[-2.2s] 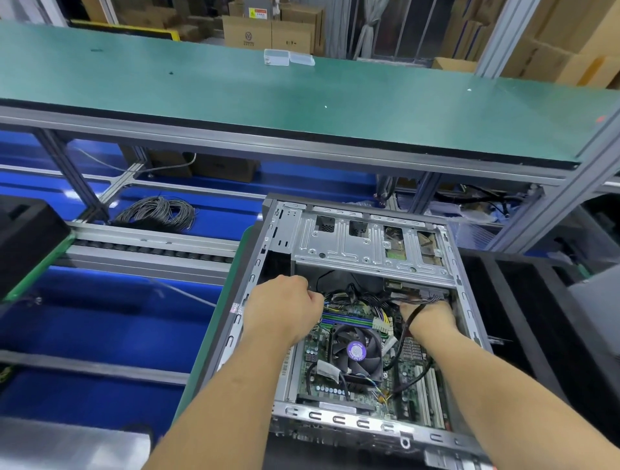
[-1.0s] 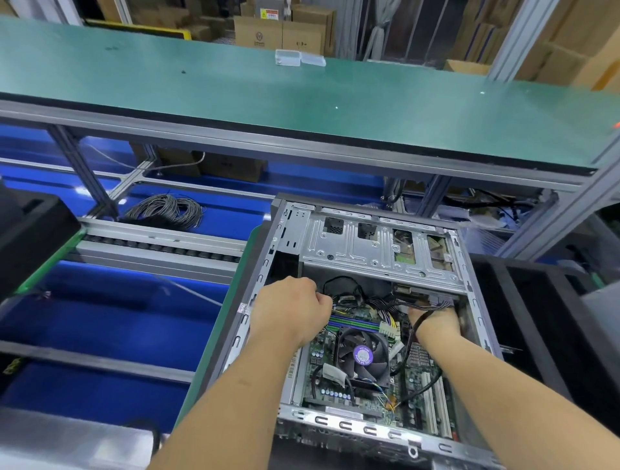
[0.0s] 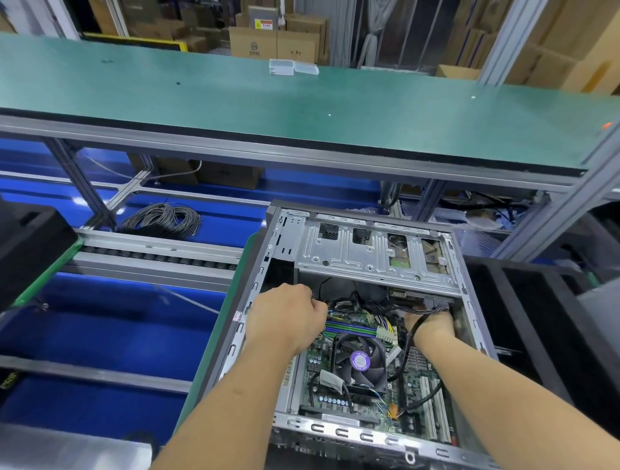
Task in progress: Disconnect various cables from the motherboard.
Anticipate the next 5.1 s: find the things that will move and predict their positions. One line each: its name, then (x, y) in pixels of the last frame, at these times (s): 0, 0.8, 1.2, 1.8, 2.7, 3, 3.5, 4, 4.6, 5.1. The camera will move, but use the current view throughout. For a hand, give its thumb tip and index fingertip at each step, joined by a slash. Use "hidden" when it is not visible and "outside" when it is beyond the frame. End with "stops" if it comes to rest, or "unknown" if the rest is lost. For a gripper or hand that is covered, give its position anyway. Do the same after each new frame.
short black SATA cable with white tag: (408, 347) (408, 347) (414, 355) hidden hidden hidden (476, 407) stops
bundle of power supply cables: (356, 303) (356, 303) (356, 303) (353, 299) (335, 299) (344, 297) (351, 299) stops
right hand: (419, 318)/(411, 300) (426, 322)/(412, 312) (439, 372)/(429, 344) (364, 316)/(368, 310) (343, 298)/(343, 293) (357, 292)/(356, 296) (420, 305)/(415, 335) (428, 304)/(411, 313) (419, 331)/(415, 344) (482, 355)/(503, 307)

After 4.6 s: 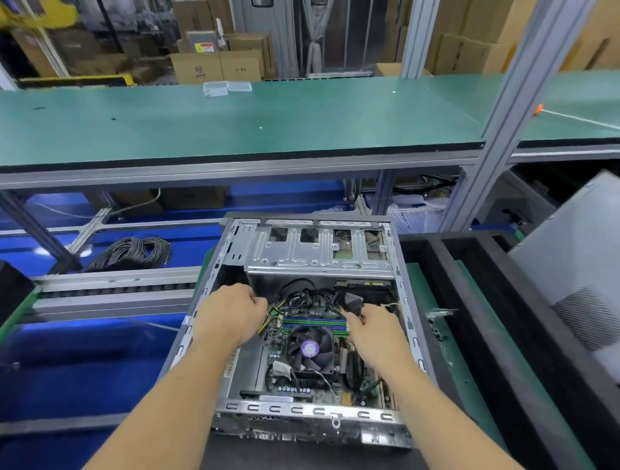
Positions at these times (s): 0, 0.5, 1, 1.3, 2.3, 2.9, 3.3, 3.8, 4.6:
short black SATA cable with white tag: (355, 360) (355, 360) hidden hidden hidden hidden hidden (338, 338) (331, 323)
black cable with orange connector: (373, 386) (373, 386) (373, 386) (373, 386) (373, 386) (373, 386) (373, 386) (373, 386) (348, 307)
bundle of power supply cables: (302, 296) (302, 296) (302, 296) (284, 286) (266, 287) (259, 289) (260, 290) (280, 291) (280, 291)
right hand: (352, 306)/(354, 320) (409, 317)/(419, 271) (324, 307)/(334, 316) (287, 296)/(304, 299) (273, 306)/(273, 311) (267, 295)/(257, 291) (274, 303)/(274, 307) (367, 316)/(362, 312) (356, 312)/(363, 315)

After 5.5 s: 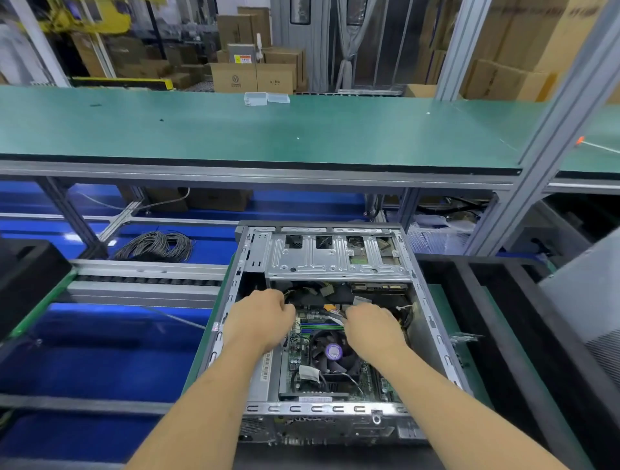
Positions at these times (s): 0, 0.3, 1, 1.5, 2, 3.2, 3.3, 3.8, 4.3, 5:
short black SATA cable with white tag: (344, 319) (336, 319) (334, 327) (334, 344) (310, 348) (546, 345) (577, 380) (578, 452) stops
black cable with orange connector: (344, 313) (339, 325) (335, 328) hidden hidden (410, 371) stops
left hand: (282, 305)/(274, 318) (283, 306)/(276, 319) (282, 306)/(276, 319) (282, 306)/(275, 320) (283, 306)/(276, 319) (543, 349)/(543, 359) (578, 375)/(577, 388) (550, 352)/(541, 349) (355, 312)/(351, 316) (310, 331)/(305, 342)
right hand: (344, 318)/(350, 323) (336, 316)/(331, 320) (331, 320)/(333, 306) (329, 359)/(334, 351) (303, 359)/(313, 355) (567, 351)/(550, 361) (598, 394)/(597, 404) (600, 381)/(611, 411) (384, 278)/(374, 270) (382, 390)/(399, 398)

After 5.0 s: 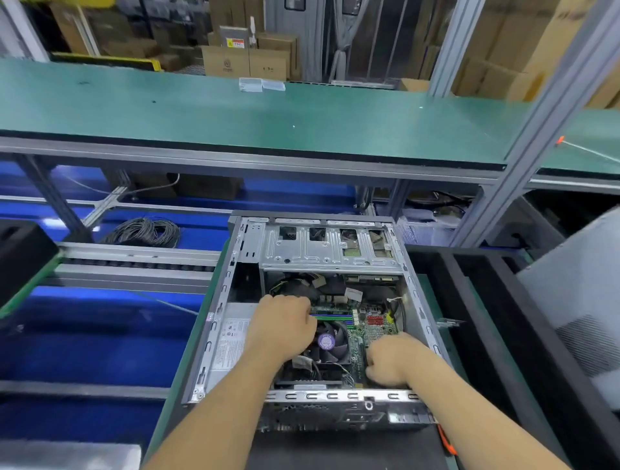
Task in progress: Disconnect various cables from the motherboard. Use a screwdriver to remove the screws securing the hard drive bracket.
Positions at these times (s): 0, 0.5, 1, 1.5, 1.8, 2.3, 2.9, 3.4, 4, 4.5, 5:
orange and black screwdriver: (445, 439) (445, 439) (445, 439) (445, 439) (445, 439) (445, 439) (445, 439) (448, 387) (450, 136) (334, 108) (297, 182)
left hand: (305, 311)/(300, 321) (303, 307)/(304, 314) (311, 312)/(306, 309) (294, 303)/(308, 299) (288, 305)/(292, 312) (294, 311)/(305, 314) (300, 314)/(299, 322) (292, 313)/(292, 320) (298, 311)/(290, 316) (289, 306)/(281, 313) (283, 310)/(272, 325)
right hand: (370, 367)/(386, 373) (370, 354)/(375, 359) (394, 320)/(386, 321) (323, 346)/(361, 359) (324, 379)/(337, 395) (314, 385)/(345, 393) (450, 312)/(439, 322) (448, 412)/(443, 387) (420, 134)/(442, 66) (336, 76)/(356, 29) (290, 165)/(301, 132)

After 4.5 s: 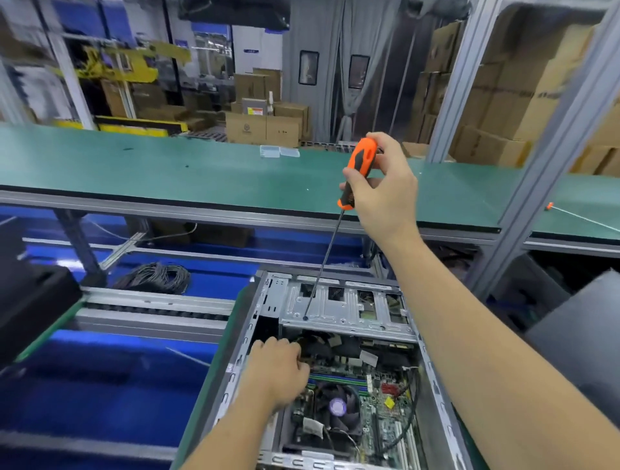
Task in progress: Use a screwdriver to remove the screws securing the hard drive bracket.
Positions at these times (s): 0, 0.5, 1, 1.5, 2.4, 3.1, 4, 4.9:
orange and black screwdriver: (347, 199) (315, 251) (311, 267) (311, 266) (310, 269) stops
left hand: (301, 361)/(293, 368) (295, 365)/(285, 380) (293, 369)/(282, 384) (294, 368)/(284, 384) (294, 366)/(286, 383) (293, 364)/(287, 382) (295, 361)/(291, 373) (296, 361)/(293, 374)
right hand: (348, 172)/(363, 141) (308, 234)/(318, 209) (306, 254)/(314, 233) (305, 253)/(314, 231) (303, 257)/(313, 235) (290, 249)/(305, 246) (293, 252)/(318, 252) (300, 251)/(311, 251)

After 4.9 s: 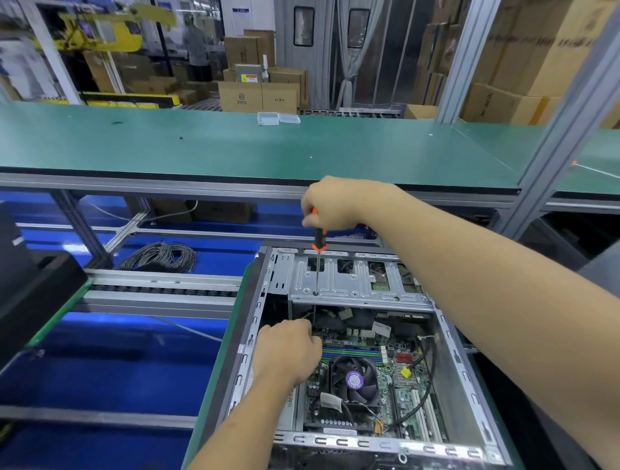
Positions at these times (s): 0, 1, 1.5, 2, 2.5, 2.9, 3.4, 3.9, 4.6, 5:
orange and black screwdriver: (320, 240) (318, 240) (317, 240) (320, 241) (323, 233) (319, 205) (316, 196) (316, 185) (327, 186) (333, 254)
left hand: (309, 335)/(306, 347) (309, 331)/(304, 348) (309, 332)/(304, 348) (310, 332)/(304, 347) (310, 331)/(304, 346) (341, 331)/(349, 340) (325, 324)/(308, 319) (314, 326)/(320, 324) (279, 312)/(291, 297) (287, 328)/(282, 339)
right hand: (309, 221)/(321, 220) (318, 225)/(315, 216) (307, 229)/(318, 220) (310, 223)/(309, 200) (314, 225)/(316, 175) (309, 197)/(313, 135) (308, 185)/(312, 123) (308, 172)/(316, 109) (313, 167)/(321, 104) (319, 239)/(330, 196)

